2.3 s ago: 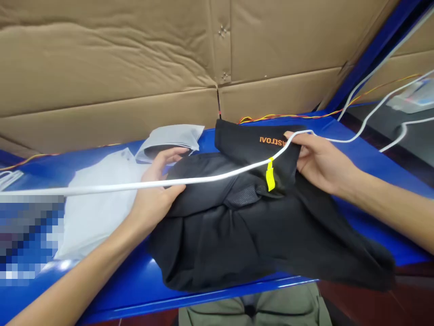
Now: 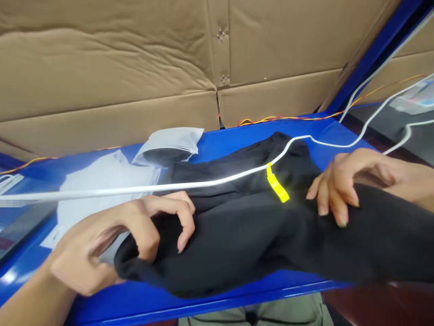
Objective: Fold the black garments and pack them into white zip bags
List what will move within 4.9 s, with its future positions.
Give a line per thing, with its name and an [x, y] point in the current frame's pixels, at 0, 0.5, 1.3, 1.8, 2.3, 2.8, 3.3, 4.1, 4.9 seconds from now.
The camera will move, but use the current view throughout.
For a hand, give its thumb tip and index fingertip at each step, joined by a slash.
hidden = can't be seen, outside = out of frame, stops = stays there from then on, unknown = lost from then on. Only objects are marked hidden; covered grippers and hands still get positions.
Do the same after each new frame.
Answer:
black garment with orange logo: [252, 222] [255, 231] [254, 223] [255, 219] [257, 220] [253, 221] stops
left hand: [150, 269]/[140, 255] [212, 241]/[231, 200] [186, 186]/[197, 170] [175, 176]/[187, 168] [218, 267]/[245, 216] [215, 232]/[241, 216] [211, 229]/[236, 216] [216, 250]/[237, 198] [222, 261]/[241, 209]
right hand: [378, 220]/[361, 220] [292, 207]/[276, 193] [288, 161]/[282, 160] [298, 144]/[293, 130] [290, 244]/[253, 203] [316, 280]/[308, 254] [320, 244]/[309, 250] [289, 228]/[266, 208] [272, 201]/[259, 195]

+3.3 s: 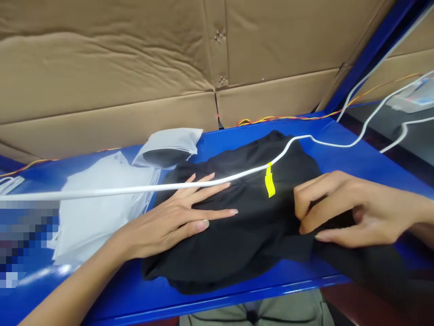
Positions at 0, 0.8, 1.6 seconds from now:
left hand: [210, 227]/[235, 214] [216, 248]/[236, 197] [221, 258]/[240, 208]
right hand: [317, 240]/[307, 246] [287, 225]/[265, 206] [270, 199]/[257, 194]

